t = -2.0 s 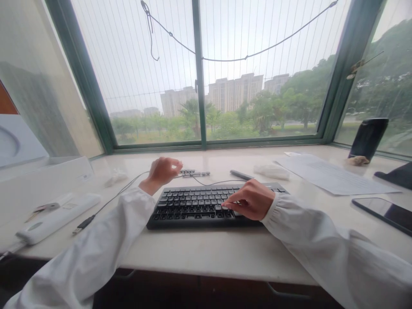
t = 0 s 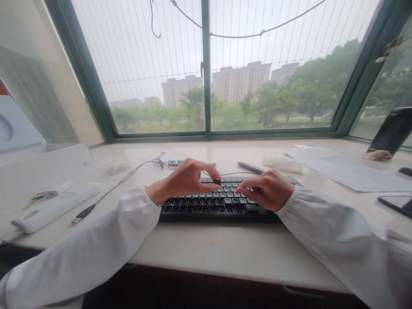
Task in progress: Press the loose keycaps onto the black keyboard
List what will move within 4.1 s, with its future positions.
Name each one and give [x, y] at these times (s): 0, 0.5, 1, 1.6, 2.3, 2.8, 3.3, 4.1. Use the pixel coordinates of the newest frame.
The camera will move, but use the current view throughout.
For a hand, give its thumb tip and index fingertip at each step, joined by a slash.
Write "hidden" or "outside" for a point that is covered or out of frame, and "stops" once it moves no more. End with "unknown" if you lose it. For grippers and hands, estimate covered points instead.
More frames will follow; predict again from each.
small black keycap: [218, 182] [227, 197] [226, 203] stops
left hand: [219, 188]/[219, 181] [221, 202]/[223, 198] [224, 206]/[225, 205] [218, 204]/[219, 207] [215, 202]/[214, 209] [215, 206]/[215, 211] [215, 204]/[220, 211] unknown
right hand: [238, 190]/[237, 194] [231, 200]/[232, 203] [231, 199]/[226, 199] [229, 202]/[223, 199] [230, 203]/[221, 201] [230, 204]/[220, 202] [229, 204]/[222, 201] [232, 196]/[224, 195]

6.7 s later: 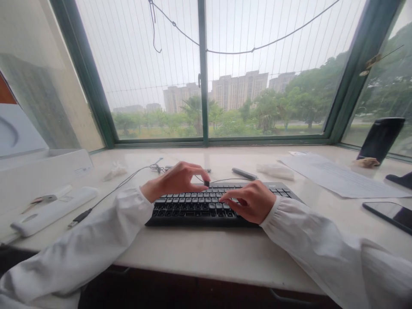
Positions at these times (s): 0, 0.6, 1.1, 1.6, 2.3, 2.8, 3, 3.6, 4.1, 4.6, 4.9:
small black keycap: [207, 184] [206, 204] [206, 205] [206, 208] [205, 209] [205, 209] [205, 208] [205, 208] [204, 207] [204, 207] hidden
left hand: [207, 188]/[210, 183] [203, 209]/[209, 205] [205, 208]/[209, 207] [204, 210]/[208, 212] [199, 208]/[186, 214] [198, 207]/[183, 213] [199, 208]/[184, 212] [199, 208]/[183, 209] [200, 197]/[188, 204] [183, 164]/[176, 175] [173, 165]/[168, 173]
right hand: [226, 200]/[220, 202] [223, 203]/[218, 205] [221, 204]/[219, 205] [222, 204]/[217, 206] [217, 212]/[207, 208] [213, 209]/[214, 214] [214, 210]/[211, 213] [215, 212]/[215, 217] [217, 206]/[210, 206] [213, 212]/[203, 207] [214, 212]/[205, 209]

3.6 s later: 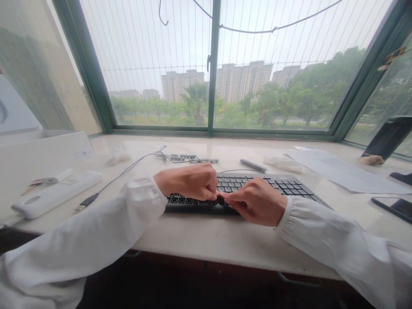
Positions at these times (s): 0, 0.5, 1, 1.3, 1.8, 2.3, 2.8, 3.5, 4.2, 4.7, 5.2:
small black keycap: hidden hidden hidden hidden hidden hidden [200, 144] [206, 175] [211, 191] [215, 194] [214, 195]
left hand: [213, 197]/[198, 197] [215, 186]/[202, 193] [193, 152]/[186, 163] [181, 152]/[176, 161] [184, 150]/[182, 154] [196, 156]/[195, 154] [201, 145]/[201, 144] [206, 180]/[209, 176] [210, 195]/[212, 191] [214, 198]/[213, 195] [214, 197]/[211, 195]
right hand: [230, 201]/[228, 206] [233, 196]/[224, 196] [229, 201]/[217, 196] [229, 201]/[218, 198] [237, 198]/[231, 201] [241, 189]/[234, 190] [242, 188]/[235, 189] [247, 176]/[243, 178] [222, 184]/[222, 186] [221, 186]/[223, 188] [220, 193]/[218, 195]

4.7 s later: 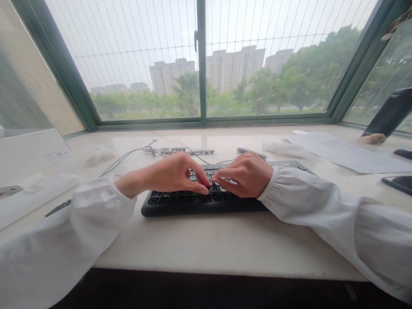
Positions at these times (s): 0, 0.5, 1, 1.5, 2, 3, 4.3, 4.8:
left hand: [209, 194]/[208, 190] [209, 193]/[206, 190] [206, 196]/[206, 189] [208, 195]/[206, 189] [208, 194]/[206, 189] [208, 193]/[202, 194] [200, 192]/[183, 200] [202, 192]/[181, 200]
right hand: [216, 179]/[220, 181] [216, 188]/[214, 189] [214, 188]/[209, 190] [218, 183]/[213, 189] [218, 186]/[207, 191] [222, 186]/[208, 194] [218, 187]/[209, 197] [218, 187]/[207, 195]

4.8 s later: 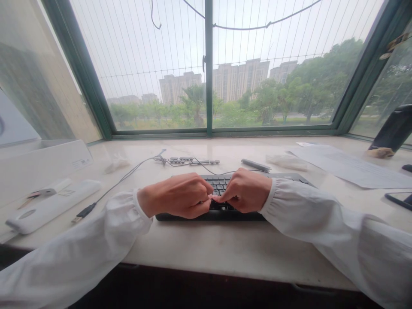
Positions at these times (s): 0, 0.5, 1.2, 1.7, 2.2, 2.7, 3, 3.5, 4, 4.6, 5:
small black keycap: hidden hidden hidden hidden hidden hidden [199, 153] [205, 177] [207, 187] stops
left hand: [209, 200]/[191, 207] [209, 202]/[192, 210] [189, 156]/[183, 168] [179, 155]/[177, 160] [189, 157]/[191, 155] [193, 148]/[193, 148] [199, 153]/[200, 151] [207, 185]/[206, 177] [205, 191]/[211, 185] [207, 196]/[207, 186] [208, 194]/[207, 185]
right hand: [223, 196]/[213, 203] [225, 199]/[218, 207] [228, 196]/[211, 202] [226, 200]/[210, 205] [229, 191]/[216, 196] [230, 191]/[216, 195] [233, 189]/[218, 194] [230, 186]/[217, 193] [229, 188]/[216, 196] [230, 188]/[215, 191] [229, 189]/[214, 189]

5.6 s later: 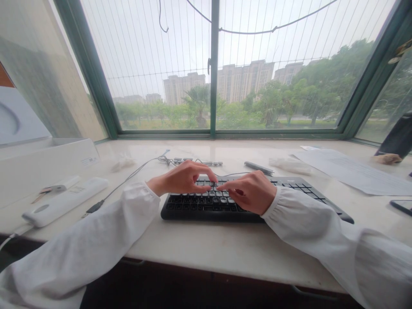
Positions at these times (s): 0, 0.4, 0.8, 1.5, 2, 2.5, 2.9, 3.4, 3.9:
small black keycap: [213, 184] [216, 185] [218, 185] [219, 184] [212, 189] [209, 199] stops
left hand: [210, 189]/[216, 185] [216, 192]/[214, 185] [218, 192]/[218, 185] [218, 185]/[222, 182] [211, 195]/[216, 188] [208, 203]/[211, 198] stops
right hand: [231, 190]/[218, 189] [220, 190]/[217, 186] [220, 189]/[218, 186] [219, 187]/[222, 185] [220, 187]/[221, 189] [220, 192]/[218, 194] [220, 193]/[218, 194] [219, 197]/[216, 198] [218, 199]/[216, 200]

